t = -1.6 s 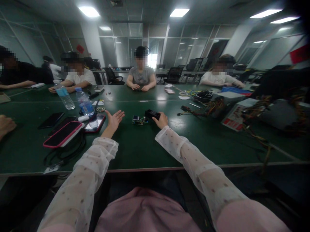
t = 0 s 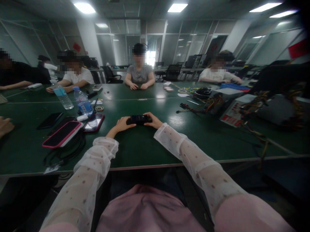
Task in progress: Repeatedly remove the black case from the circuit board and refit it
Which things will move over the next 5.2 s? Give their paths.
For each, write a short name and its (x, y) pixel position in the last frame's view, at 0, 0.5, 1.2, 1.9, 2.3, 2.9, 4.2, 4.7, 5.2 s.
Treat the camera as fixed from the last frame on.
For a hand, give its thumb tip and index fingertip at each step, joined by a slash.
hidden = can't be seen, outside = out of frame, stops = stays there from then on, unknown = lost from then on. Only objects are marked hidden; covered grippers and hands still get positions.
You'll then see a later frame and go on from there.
black plastic case: (139, 119) (139, 120) (139, 120) (139, 120) (139, 121) (140, 121) (140, 119) (144, 113) (154, 112)
left hand: (135, 125)/(132, 118) (134, 121)/(132, 120) (135, 123)/(131, 121) (136, 124)/(132, 121) (134, 120)/(132, 123) (133, 119)/(132, 123) (135, 125)/(131, 119) stops
right hand: (144, 125)/(144, 116) (145, 126)/(144, 117) (144, 125)/(142, 117) (145, 125)/(142, 117) (144, 125)/(142, 117) (145, 125)/(142, 117) (143, 124)/(144, 117) (147, 116)/(148, 111) (154, 115)/(159, 110)

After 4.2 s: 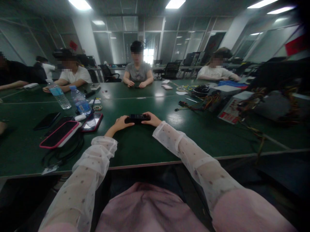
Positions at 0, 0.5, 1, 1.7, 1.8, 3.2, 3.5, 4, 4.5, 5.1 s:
black plastic case: (139, 118) (142, 112) (152, 110) (149, 107) (145, 108) (138, 118) stops
right hand: (142, 123)/(142, 115) (145, 115)/(146, 110) (153, 113)/(157, 109) (150, 111)/(154, 106) (147, 112)/(150, 106) (143, 124)/(143, 115) stops

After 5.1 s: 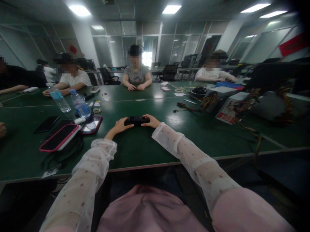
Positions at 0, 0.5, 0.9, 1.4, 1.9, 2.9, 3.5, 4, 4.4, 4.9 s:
black plastic case: (138, 120) (141, 114) (149, 112) (149, 114) (149, 114) (149, 114) (145, 111) (139, 117) (138, 120) (137, 120)
right hand: (142, 126)/(141, 118) (144, 118)/(144, 112) (150, 116)/(154, 111) (149, 118)/(154, 112) (149, 117)/(154, 112) (150, 117)/(154, 112) (146, 114)/(149, 109) (141, 121)/(142, 113) (142, 124)/(142, 116) (142, 126)/(142, 117)

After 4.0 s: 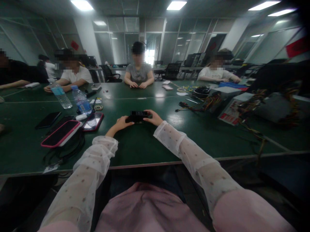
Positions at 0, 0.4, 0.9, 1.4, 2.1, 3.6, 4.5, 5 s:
black plastic case: (140, 115) (139, 118) (139, 118) (139, 118) (139, 117) (152, 110) (142, 112) (140, 118)
right hand: (143, 120)/(144, 111) (143, 123)/(143, 115) (144, 124)/(144, 115) (143, 123)/(144, 115) (143, 123)/(144, 114) (153, 114)/(158, 109) (145, 116)/(148, 109) (144, 123)/(145, 115)

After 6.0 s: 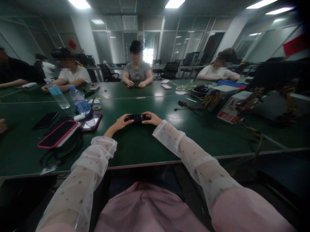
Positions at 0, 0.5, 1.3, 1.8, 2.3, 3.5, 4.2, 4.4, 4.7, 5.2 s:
black plastic case: (138, 119) (138, 118) (137, 116) (137, 118) (139, 116) (149, 110) (149, 111) (150, 109) (143, 109) (141, 112)
right hand: (143, 123)/(142, 115) (143, 123)/(141, 115) (142, 121)/(142, 115) (142, 121)/(144, 114) (143, 120)/(144, 113) (149, 113)/(154, 108) (151, 116)/(156, 110) (150, 111)/(155, 107) (145, 113)/(148, 107) (144, 116)/(146, 109)

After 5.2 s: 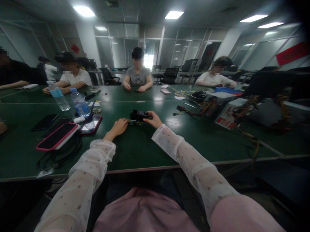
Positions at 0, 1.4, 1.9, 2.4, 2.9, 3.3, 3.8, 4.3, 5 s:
black plastic case: (140, 116) (139, 123) (139, 123) (139, 123) (137, 122) (138, 121) (139, 119) (146, 113) (149, 115)
right hand: (143, 120)/(146, 114) (142, 127)/(143, 119) (142, 127)/(142, 119) (142, 127)/(141, 119) (142, 126)/(141, 119) (141, 126)/(142, 119) (141, 124)/(143, 117) (148, 116)/(152, 112) (150, 119)/(155, 114)

